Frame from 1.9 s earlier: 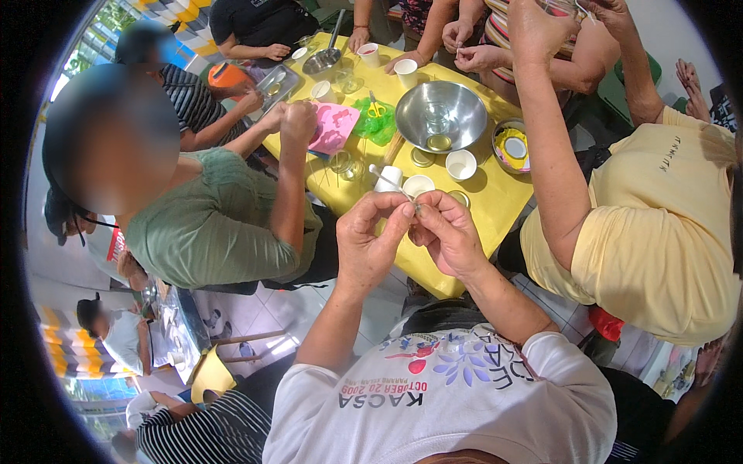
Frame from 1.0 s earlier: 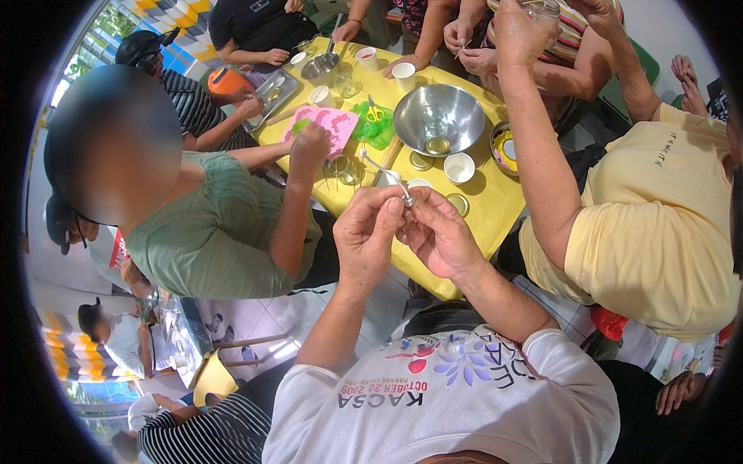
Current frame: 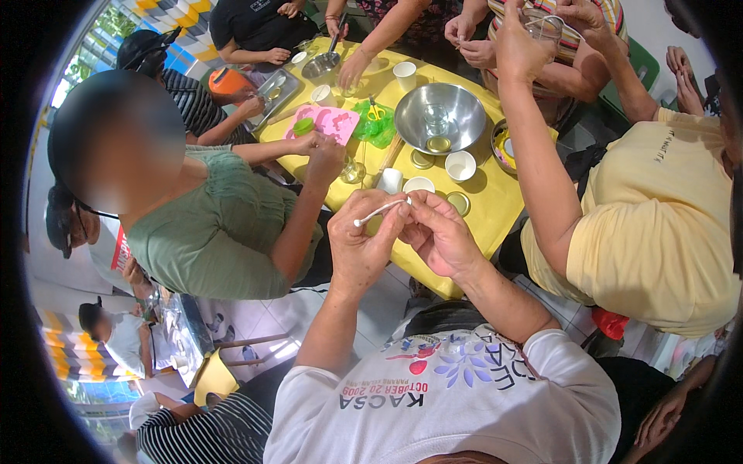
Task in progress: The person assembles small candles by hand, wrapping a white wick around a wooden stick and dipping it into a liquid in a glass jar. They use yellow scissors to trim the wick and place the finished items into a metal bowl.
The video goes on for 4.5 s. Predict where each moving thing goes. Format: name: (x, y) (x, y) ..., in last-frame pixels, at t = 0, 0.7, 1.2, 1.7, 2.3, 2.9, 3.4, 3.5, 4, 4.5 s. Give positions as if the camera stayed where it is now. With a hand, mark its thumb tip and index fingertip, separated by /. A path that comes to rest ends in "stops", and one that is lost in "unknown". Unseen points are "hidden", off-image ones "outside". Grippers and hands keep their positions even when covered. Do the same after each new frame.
white candle wick with metal tab: (383, 209) (399, 209) (403, 206) (399, 194) (415, 226) (428, 243) (426, 228) (431, 231) (453, 205) (452, 199)
left hand: (404, 209)/(400, 197) (406, 206)/(403, 197) (409, 204)/(405, 193) (400, 203)/(400, 191) (395, 210)/(404, 213) (407, 220)/(412, 220) (404, 208)/(407, 208) (406, 210)/(409, 209) (412, 216)/(417, 212) (416, 222)/(417, 216)
right hand: (417, 201)/(407, 198) (418, 200)/(406, 203) (422, 193)/(408, 201) (421, 190)/(410, 197) (414, 202)/(408, 208) (418, 212)/(415, 212) (422, 217)/(422, 199) (420, 222)/(418, 202) (431, 212)/(429, 205) (428, 209)/(425, 204)

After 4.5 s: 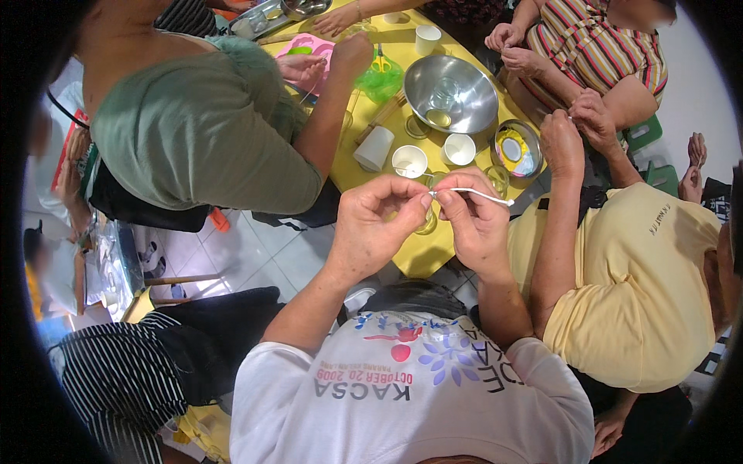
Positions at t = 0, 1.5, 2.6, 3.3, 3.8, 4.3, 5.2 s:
white candle wick with metal tab: (471, 191) (454, 192) (480, 194) (486, 201) (488, 202) (478, 200) (477, 195)
left hand: (425, 203)/(426, 196) (406, 208)/(402, 200) (429, 211)/(426, 204) (434, 212)/(434, 207) (438, 209)/(434, 204) (420, 198)/(424, 199) (428, 192)/(430, 194)
right hand: (442, 193)/(439, 186) (424, 196)/(422, 190) (447, 201)/(444, 195) (449, 205)/(449, 195) (452, 206)/(453, 198) (442, 204)/(443, 194) (445, 196)/(447, 185)

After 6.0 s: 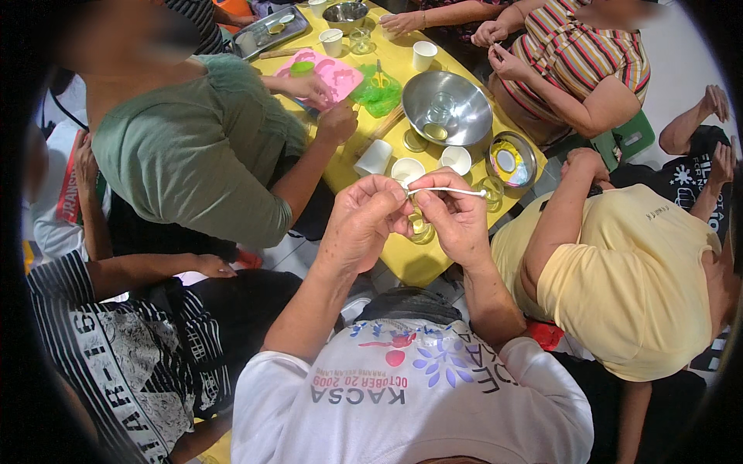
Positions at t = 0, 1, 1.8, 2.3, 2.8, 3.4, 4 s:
white candle wick with metal tab: (446, 189) (451, 206) (446, 196) (449, 228) (426, 243) (432, 214) (431, 212)
left hand: (396, 191)/(401, 195) (396, 203)/(398, 201) (411, 211)/(408, 206) (403, 216)/(406, 208) (391, 207)/(398, 203) (378, 209)/(379, 204) (398, 224)/(387, 218)
right hand: (421, 196)/(417, 186) (422, 209)/(419, 197) (422, 214)/(414, 197) (411, 226)/(418, 202) (411, 224)/(420, 205) (420, 223)/(421, 198) (429, 219)/(418, 199)

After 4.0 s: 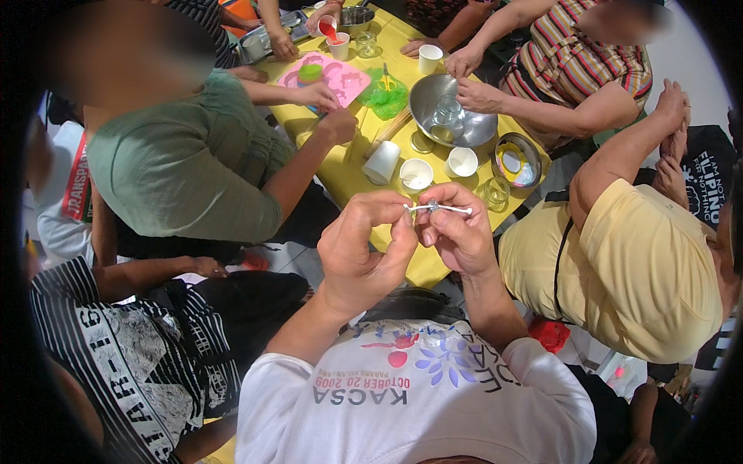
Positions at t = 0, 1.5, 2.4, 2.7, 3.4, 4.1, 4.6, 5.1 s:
white candle wick with metal tab: (439, 208) (400, 207) (412, 188) (420, 191) (447, 180) (451, 208) (442, 185) (450, 151)
left hand: (407, 219)/(397, 212) (389, 209)/(387, 206) (411, 188)/(404, 185) (418, 197)/(412, 191) (413, 201)/(408, 182) (414, 224)/(432, 219) (397, 202)/(424, 202) (394, 183)/(424, 182)
right hand: (437, 215)/(426, 196) (423, 217)/(421, 201) (429, 214)/(423, 189) (429, 208)/(431, 191) (442, 198)/(443, 190) (450, 223)/(450, 215) (434, 208)/(436, 198) (438, 177)/(432, 172)

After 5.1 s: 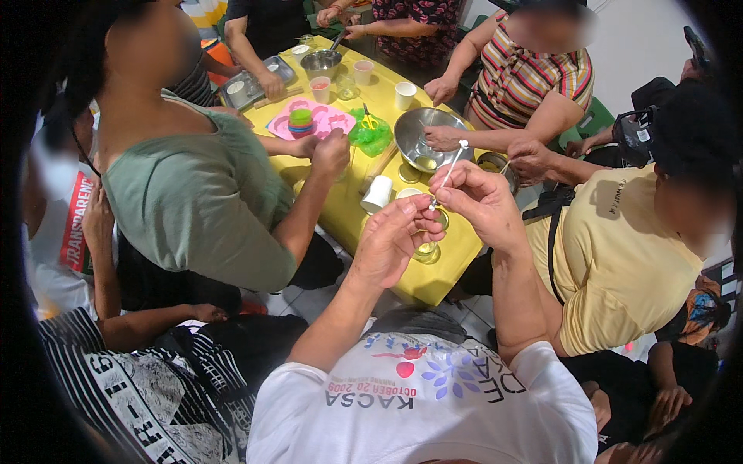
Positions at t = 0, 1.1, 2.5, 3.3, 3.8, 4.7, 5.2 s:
white candle wick with metal tab: (448, 174) (433, 180) (415, 191) (415, 194) (424, 235) (425, 245) (425, 246)
left hand: (405, 206)/(428, 202) (405, 210)/(417, 207) (386, 213)/(397, 212) (372, 209)/(387, 203) (364, 252)/(369, 252) (355, 281)/(358, 283) (354, 282)/(357, 283)
right hand: (442, 195)/(436, 192) (441, 207)/(434, 192) (434, 178)/(435, 168) (430, 185)/(431, 174) (438, 231)/(439, 224) (432, 244)/(434, 237) (429, 246)/(431, 240)

